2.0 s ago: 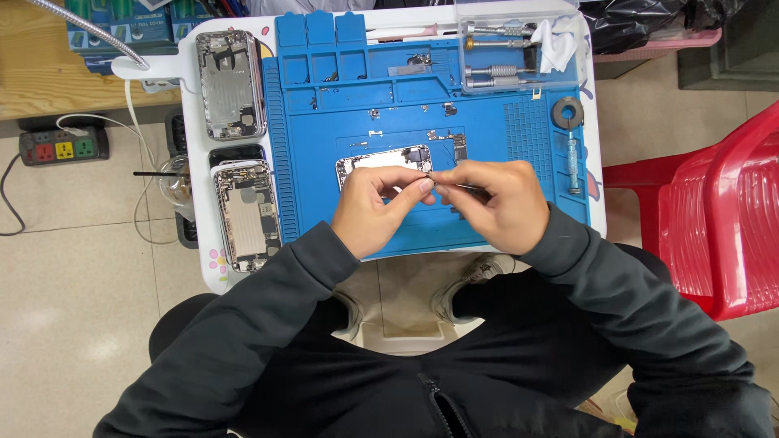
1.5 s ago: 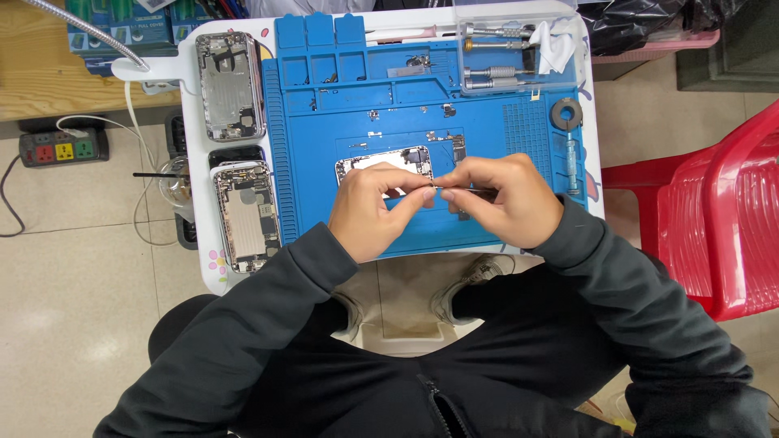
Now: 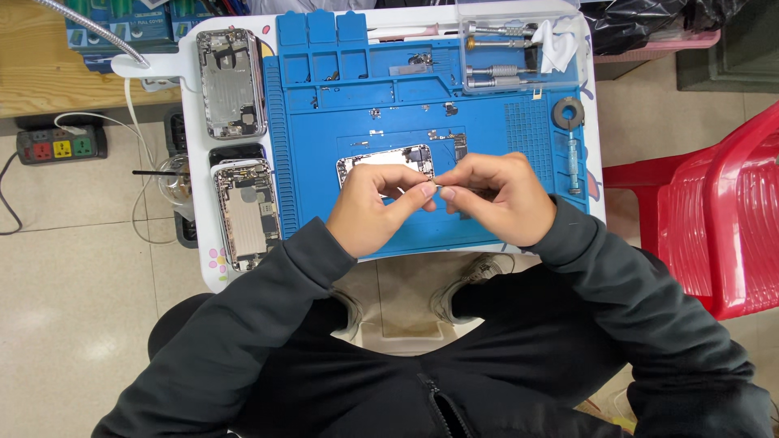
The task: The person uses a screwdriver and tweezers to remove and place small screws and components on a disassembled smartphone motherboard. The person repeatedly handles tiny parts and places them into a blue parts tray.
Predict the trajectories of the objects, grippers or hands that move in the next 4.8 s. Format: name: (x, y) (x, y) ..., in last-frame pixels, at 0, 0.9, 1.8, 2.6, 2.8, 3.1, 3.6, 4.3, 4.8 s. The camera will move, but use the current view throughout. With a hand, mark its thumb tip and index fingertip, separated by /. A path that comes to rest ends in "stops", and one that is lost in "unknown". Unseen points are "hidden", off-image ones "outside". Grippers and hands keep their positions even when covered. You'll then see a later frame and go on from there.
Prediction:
small silver and black phone component: (436, 185) (442, 196) (440, 193) (433, 203) (435, 208) (438, 209) (440, 211) (437, 216) (441, 219)
curved metal tweezers: (481, 192) (492, 194) (486, 192) (470, 202) (475, 204) (477, 205) (483, 202) (479, 208) (485, 208)
left hand: (433, 186)/(442, 190) (442, 198)/(449, 206) (437, 194)/(447, 199) (429, 204)/(432, 205) (432, 207)/(436, 212) (431, 207)/(436, 215) (436, 210)/(440, 222) (432, 218)/(436, 227) (438, 224)/(443, 234)
right hand: (444, 186)/(436, 187) (452, 196)/(445, 199) (449, 193)/(442, 192) (443, 203)/(445, 205) (444, 205)/(448, 211) (445, 206)/(446, 210) (445, 209)/(444, 214) (441, 214)/(444, 214) (443, 221)/(442, 222)

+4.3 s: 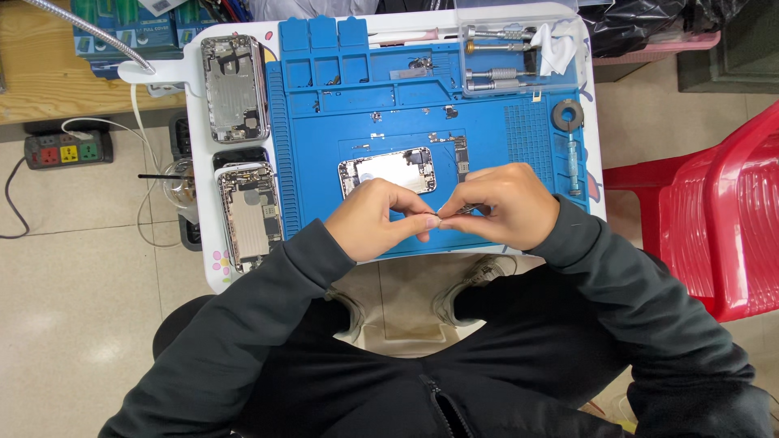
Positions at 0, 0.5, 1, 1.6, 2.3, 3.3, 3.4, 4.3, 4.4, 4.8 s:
small silver and black phone component: (438, 218) (442, 221) (442, 228) (443, 215) (442, 204) (434, 185) (434, 186) (436, 195) (438, 201) (435, 201)
curved metal tweezers: (480, 211) (486, 210) (486, 215) (489, 203) (489, 202) (482, 192) (481, 194) stops
left hand: (433, 220)/(437, 229) (439, 226)/(444, 236) (439, 232)/(443, 240) (443, 219)/(448, 228) (442, 205)/(448, 215) (433, 184)/(440, 188) (432, 184)/(438, 189) (434, 190)/(442, 205) (438, 196)/(444, 211) (435, 197)/(440, 211)
right hand: (442, 216)/(445, 216) (444, 223)/(443, 224) (446, 227)/(444, 230) (448, 218)/(448, 222) (448, 206)/(448, 211) (444, 188)/(440, 191) (443, 188)/(438, 193) (445, 195)/(440, 196) (444, 201)/(439, 202) (445, 200)/(441, 202)

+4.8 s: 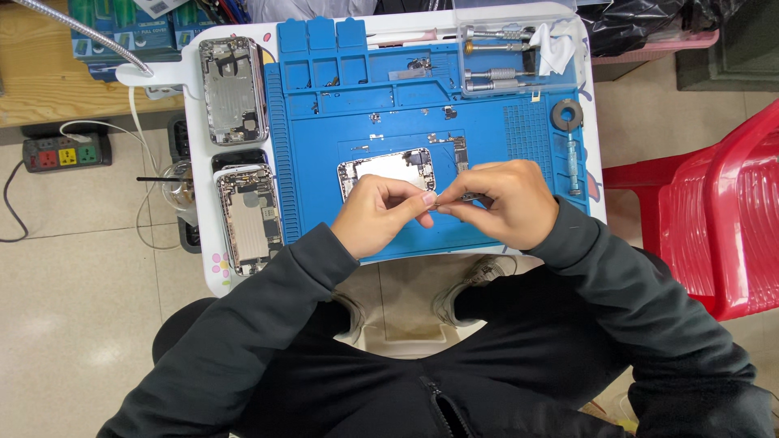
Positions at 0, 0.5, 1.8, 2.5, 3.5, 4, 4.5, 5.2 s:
small silver and black phone component: (435, 202) (436, 204) (434, 202) (433, 203) (435, 202) (437, 207) (440, 209) (429, 187)
curved metal tweezers: (480, 200) (484, 200) (479, 202) (478, 202) (480, 202) (483, 199) (486, 201) (467, 187)
left hand: (434, 197)/(439, 211) (436, 200)/(441, 216) (430, 199)/(436, 211) (430, 199)/(436, 211) (434, 199)/(440, 210) (435, 200)/(442, 213) (437, 203)/(446, 217) (426, 184)/(432, 193)
right hand: (444, 201)/(441, 203) (442, 205)/(439, 206) (442, 202)/(437, 209) (440, 202)/(441, 207) (443, 201)/(439, 206) (444, 206)/(442, 208) (446, 210)/(444, 211) (441, 188)/(440, 175)

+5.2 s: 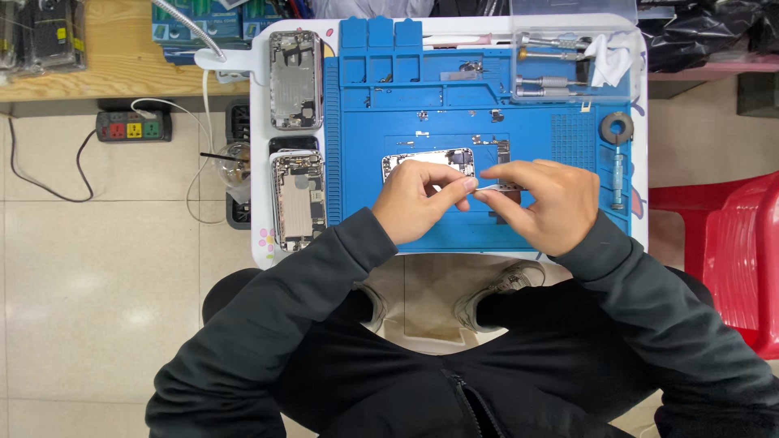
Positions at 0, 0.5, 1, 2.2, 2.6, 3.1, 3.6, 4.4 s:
curved metal tweezers: (511, 189) (484, 189) (505, 199) (517, 199) stops
left hand: (471, 181)/(476, 191) (464, 181)/(465, 194) (467, 192)/(470, 206) (474, 197)/(477, 215) (477, 192)/(478, 209) (474, 187)/(476, 204) (471, 189)/(475, 205) (472, 181)/(480, 193)
right hand: (485, 187)/(486, 175) (486, 194)/(473, 174) (488, 198)/(465, 188) (489, 203)/(471, 187) (486, 199)/(468, 181) (485, 197)/(468, 182) (484, 198)/(470, 185) (489, 193)/(476, 180)

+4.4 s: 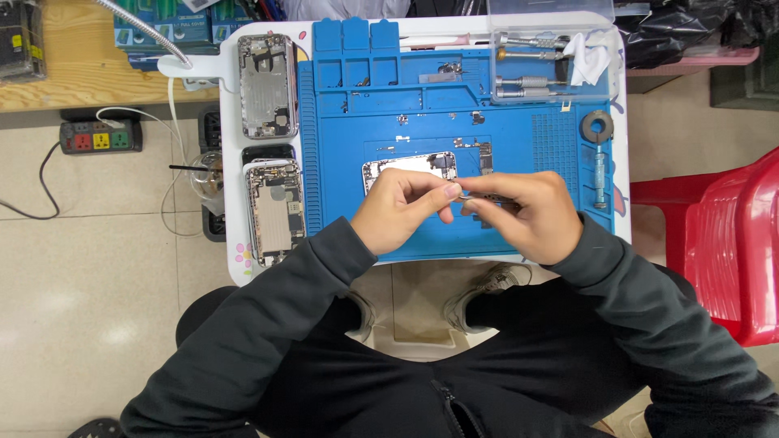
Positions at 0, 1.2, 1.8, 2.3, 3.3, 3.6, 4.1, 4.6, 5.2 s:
small silver and black phone component: (456, 186) (456, 194) (445, 177) (446, 174) (453, 171) (375, 98) (358, 105) (360, 102) hidden
curved metal tweezers: (502, 202) (508, 199) (520, 182) (524, 180) (512, 180) (516, 181) (510, 188) stops
left hand: (454, 187)/(464, 199) (459, 181)/(470, 200) (443, 171)/(462, 190) (446, 170)/(457, 178) (454, 176)/(455, 168) (367, 99)/(372, 100) (351, 101)/(349, 112) (359, 103)/(359, 99) (359, 107)/(364, 101)
right hand: (472, 199)/(458, 186) (469, 201)/(458, 195) (492, 184)/(475, 177) (498, 167)/(489, 173) (475, 183)/(473, 167) (482, 182)/(477, 175) (472, 193)/(467, 183) (468, 193)/(466, 189) (473, 189)/(467, 191)

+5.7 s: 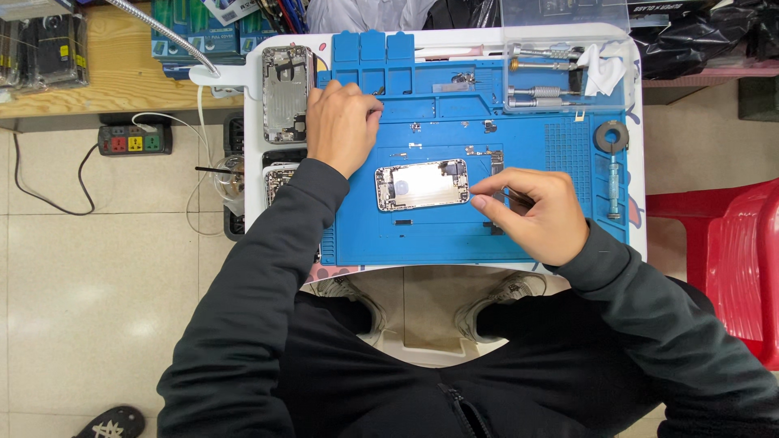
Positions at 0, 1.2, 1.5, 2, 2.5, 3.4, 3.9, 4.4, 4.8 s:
curved metal tweezers: (516, 196) (551, 153) (538, 160) (538, 160) (594, 156) (559, 168) (557, 180) (557, 180) hidden
light blue precision screwdriver: (613, 186) (613, 186) (613, 186) (613, 186) (613, 186) (613, 186) (613, 186) (602, 163) (542, 164)
left hand: (375, 114)/(378, 112) (365, 124)/(371, 114) (370, 126)/(376, 115) (371, 125)/(378, 105) (435, 198)/(440, 172) (440, 205)/(457, 184) (435, 200)/(452, 187) stops
right hand: (481, 196)/(474, 193) (535, 140)/(511, 142) (520, 149)/(505, 152) (518, 156)/(504, 147) (566, 152)/(556, 147) (551, 165)/(557, 160) (623, 158)/(634, 155) (607, 173)/(609, 161) (517, 161)/(529, 160)

